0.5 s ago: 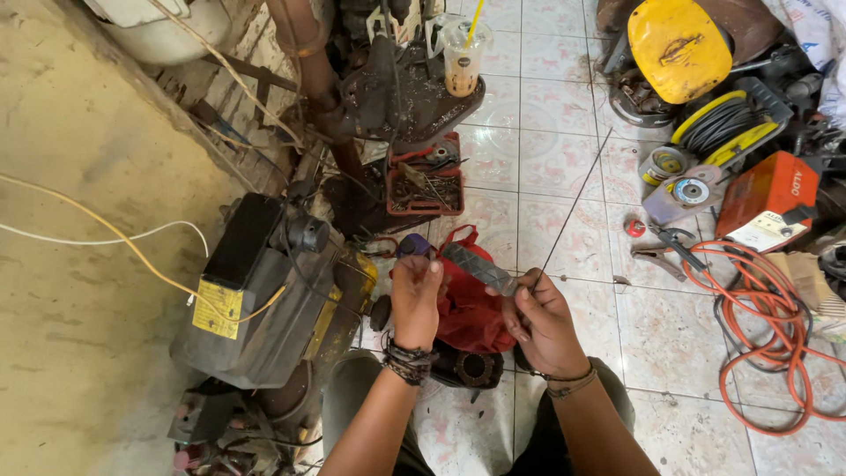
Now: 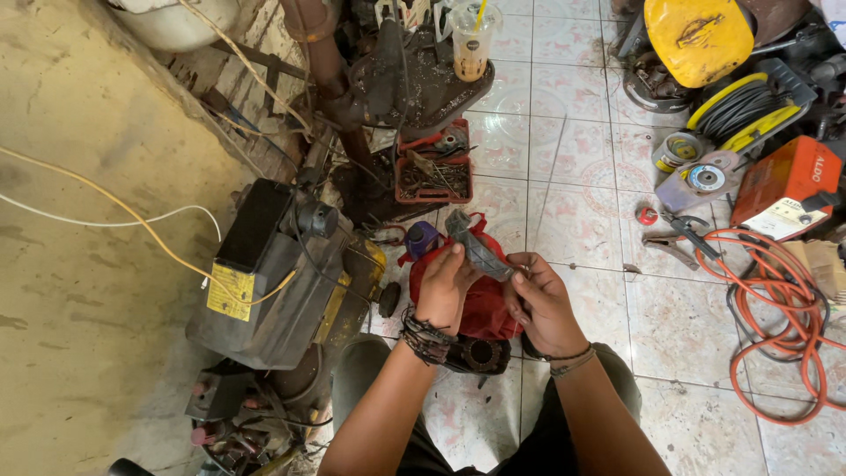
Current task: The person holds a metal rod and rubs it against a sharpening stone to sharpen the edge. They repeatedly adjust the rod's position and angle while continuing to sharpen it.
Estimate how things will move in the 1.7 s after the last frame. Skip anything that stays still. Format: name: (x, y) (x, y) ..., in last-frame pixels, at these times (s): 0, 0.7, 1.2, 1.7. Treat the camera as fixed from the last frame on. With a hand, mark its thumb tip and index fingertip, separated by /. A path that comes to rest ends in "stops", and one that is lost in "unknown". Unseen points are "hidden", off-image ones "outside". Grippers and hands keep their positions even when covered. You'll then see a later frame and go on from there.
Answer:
thin metal rod: (546, 196) (549, 186) (534, 174) (540, 201)
gray sharpening stone: (476, 247) (498, 215) (500, 203) (496, 235)
left hand: (463, 241)/(464, 266) (486, 210)/(495, 209) (496, 205)/(497, 208) (480, 220)/(486, 239)
right hand: (516, 274)/(512, 260) (530, 238)/(519, 232) (524, 195)/(513, 211) (510, 225)/(505, 242)

